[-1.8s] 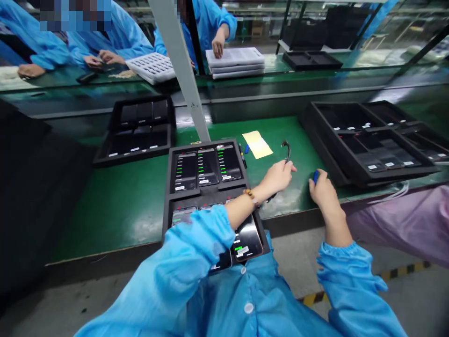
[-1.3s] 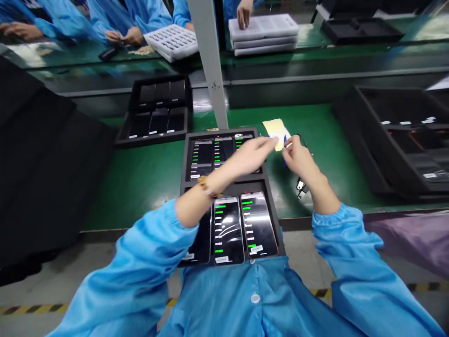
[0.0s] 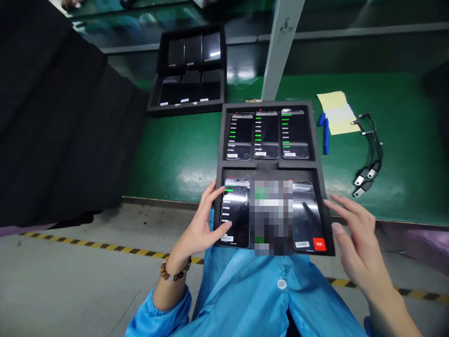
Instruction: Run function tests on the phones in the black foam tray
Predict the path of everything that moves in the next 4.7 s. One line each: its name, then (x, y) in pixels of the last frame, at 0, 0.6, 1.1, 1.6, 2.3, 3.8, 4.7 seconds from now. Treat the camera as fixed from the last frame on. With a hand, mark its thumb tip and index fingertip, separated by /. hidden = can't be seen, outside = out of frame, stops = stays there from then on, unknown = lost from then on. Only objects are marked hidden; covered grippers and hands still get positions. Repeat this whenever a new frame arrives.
left hand: (229, 221)/(223, 188) (226, 217)/(222, 187) (234, 223)/(226, 189) (222, 205)/(221, 184) (231, 209)/(224, 183) (238, 178)/(238, 172) (239, 180)/(238, 181)
right hand: (334, 227)/(325, 202) (330, 216)/(325, 196) (328, 216)/(324, 196) (334, 211)/(331, 193) (360, 172)/(363, 162) unknown

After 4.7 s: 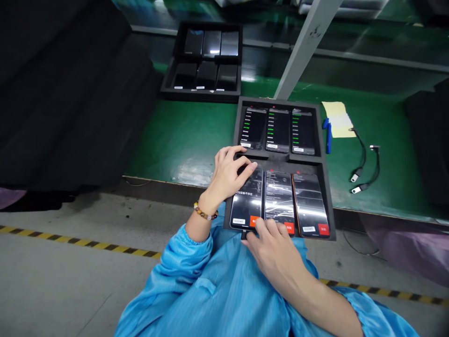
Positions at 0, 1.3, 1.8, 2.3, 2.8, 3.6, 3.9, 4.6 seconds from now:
black foam tray of lit phones: (279, 163) (283, 160) (285, 157) (287, 156) (286, 154) (278, 159) stops
left hand: (254, 165)/(250, 168) (245, 157)/(248, 159) (247, 154)/(248, 145) (250, 140)/(249, 126) (252, 130)/(249, 118) (249, 127)/(245, 121) (247, 154)/(242, 139) (240, 180)/(235, 160)
right hand: (244, 240)/(252, 242) (324, 218)/(332, 195) (324, 193)/(327, 170) (319, 160)/(323, 138) (318, 152)/(320, 133) (324, 149)/(324, 135) (318, 153)/(323, 137) (315, 154)/(321, 138)

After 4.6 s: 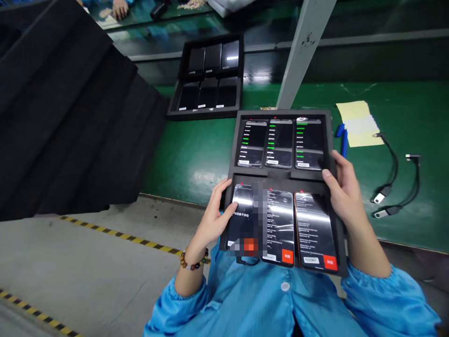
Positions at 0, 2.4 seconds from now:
left hand: (235, 203)/(232, 182) (232, 214)/(231, 188)
right hand: (322, 174)/(331, 153) (331, 209)/(338, 193)

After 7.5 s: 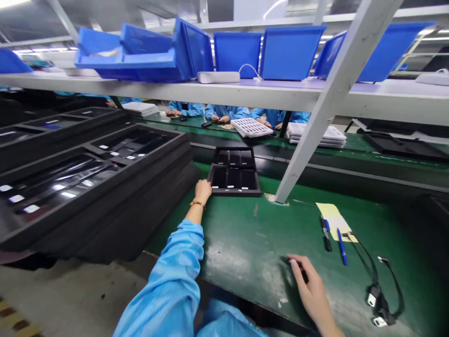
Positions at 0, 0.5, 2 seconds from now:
black foam tray of dark phones: (234, 171) (247, 255) (289, 276)
left hand: (221, 173)/(218, 172) (198, 306)/(202, 294) (270, 230)/(263, 214)
right hand: (292, 264)/(287, 260) (279, 252)/(278, 234) (296, 251)/(302, 238)

